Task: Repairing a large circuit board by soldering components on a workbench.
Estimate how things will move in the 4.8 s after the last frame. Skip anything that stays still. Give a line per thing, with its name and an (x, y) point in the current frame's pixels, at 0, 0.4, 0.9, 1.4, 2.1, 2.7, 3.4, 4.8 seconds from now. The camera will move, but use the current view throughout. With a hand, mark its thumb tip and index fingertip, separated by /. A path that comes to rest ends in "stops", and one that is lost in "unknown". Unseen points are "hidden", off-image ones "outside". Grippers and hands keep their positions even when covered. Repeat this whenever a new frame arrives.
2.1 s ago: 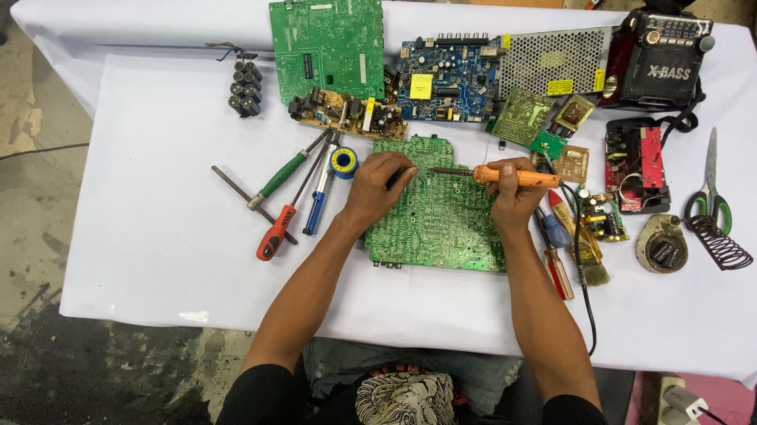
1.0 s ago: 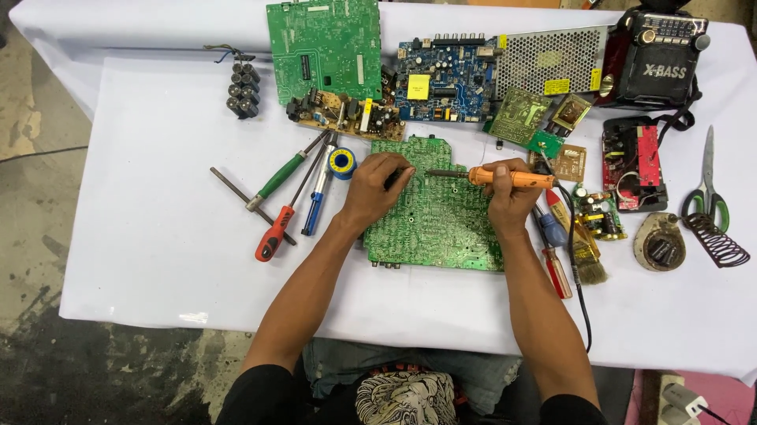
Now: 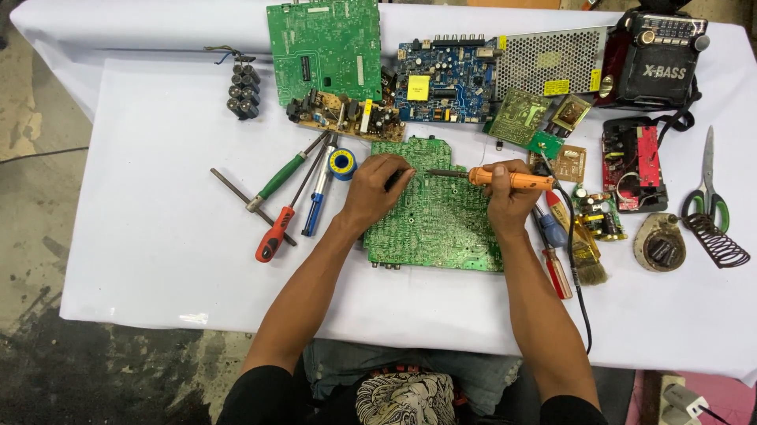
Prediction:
right hand: (499, 165)/(485, 168) (501, 164)/(487, 168) (498, 166)/(486, 168) (496, 168)/(485, 169) (494, 166)/(484, 166) (483, 174)/(477, 173) stops

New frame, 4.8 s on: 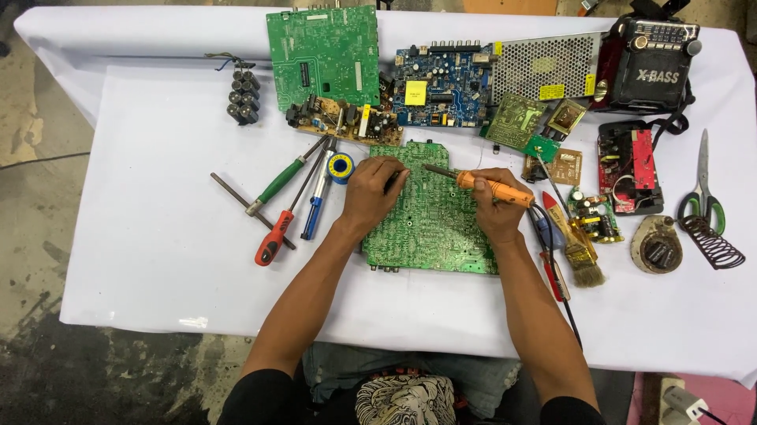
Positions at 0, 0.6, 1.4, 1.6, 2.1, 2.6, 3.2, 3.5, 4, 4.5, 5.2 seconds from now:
orange soldering iron: (475, 182) (476, 181) (476, 182) (477, 183) (477, 183) (477, 184) (475, 184) (474, 186) (464, 187) (455, 198) (465, 190)
right hand: (478, 176)/(472, 175) (479, 177)/(474, 175) (480, 177)/(476, 174) (482, 176)/(476, 175) (481, 176)/(476, 175) (482, 177)/(477, 176) (479, 176)/(474, 175) (476, 180)/(471, 177) (459, 180)/(460, 177) (445, 193)/(447, 188) (462, 185)/(462, 180)

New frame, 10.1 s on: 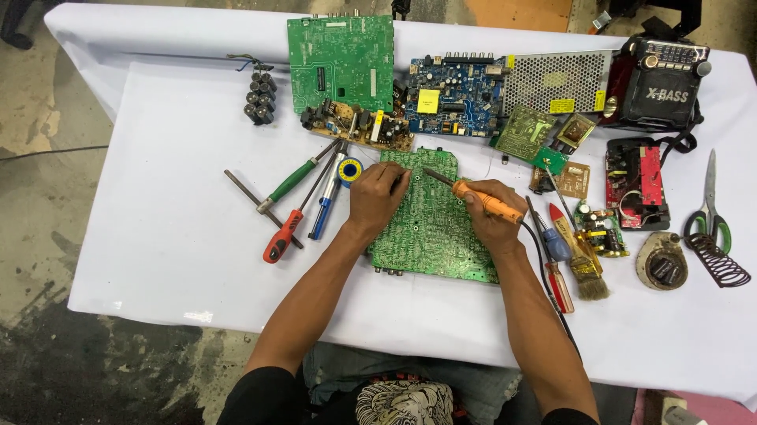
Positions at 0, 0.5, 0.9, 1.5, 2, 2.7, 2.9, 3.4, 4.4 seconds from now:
right hand: (468, 188)/(470, 184) (470, 188)/(470, 184) (467, 190)/(469, 186) (471, 189)/(471, 184) (467, 187)/(469, 183) (464, 191)/(466, 187) (466, 192)/(468, 186) (448, 199)/(453, 191) (453, 198)/(456, 188)

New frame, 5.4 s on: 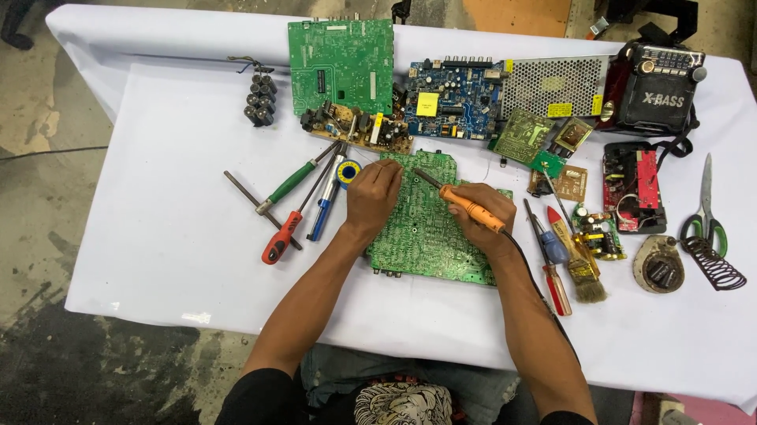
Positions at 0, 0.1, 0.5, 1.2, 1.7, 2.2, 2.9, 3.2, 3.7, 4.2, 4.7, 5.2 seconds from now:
orange soldering iron: (459, 199) (459, 200) (459, 199) (460, 200) (459, 200) (459, 200) (462, 198) (462, 198) (460, 198) (460, 198) (492, 177) (460, 194)
left hand: (400, 170)/(399, 168) (401, 170)/(398, 167) (401, 170)/(398, 167) (400, 169)/(398, 167) (399, 170)/(398, 168) (401, 170)/(398, 167) (400, 169)/(399, 167) (400, 169)/(398, 167) (399, 168)/(398, 166) (399, 169)/(397, 168) (415, 176)/(416, 173) (434, 184)/(437, 183)
right hand: (445, 200)/(449, 189) (447, 200)/(451, 188) (447, 201)/(450, 190) (447, 201)/(452, 190) (447, 199)/(451, 189) (447, 201)/(452, 189) (452, 200)/(456, 190) (451, 199)/(455, 190) (450, 199)/(454, 188) (451, 197)/(455, 188) (476, 185)/(489, 161) (435, 196)/(435, 192)

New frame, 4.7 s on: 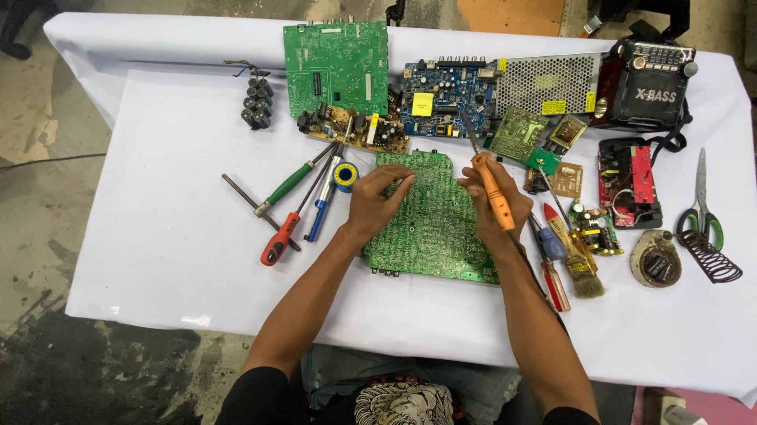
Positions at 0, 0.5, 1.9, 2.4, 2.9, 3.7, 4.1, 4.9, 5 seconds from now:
orange soldering iron: (486, 175) (455, 192) (502, 167) (498, 190) (505, 184) (500, 198) (496, 199) stops
left hand: (410, 176)/(412, 174) (430, 183)/(433, 182) (415, 175)/(418, 169) (414, 174)/(418, 169) (420, 176)/(424, 173) (425, 185)/(430, 182) stops
right hand: (471, 183)/(483, 159) (431, 195)/(431, 191) (504, 174)/(496, 154) (510, 194)/(495, 181) (518, 183)/(505, 174) (508, 194)/(497, 190) (501, 196)/(494, 191) stops

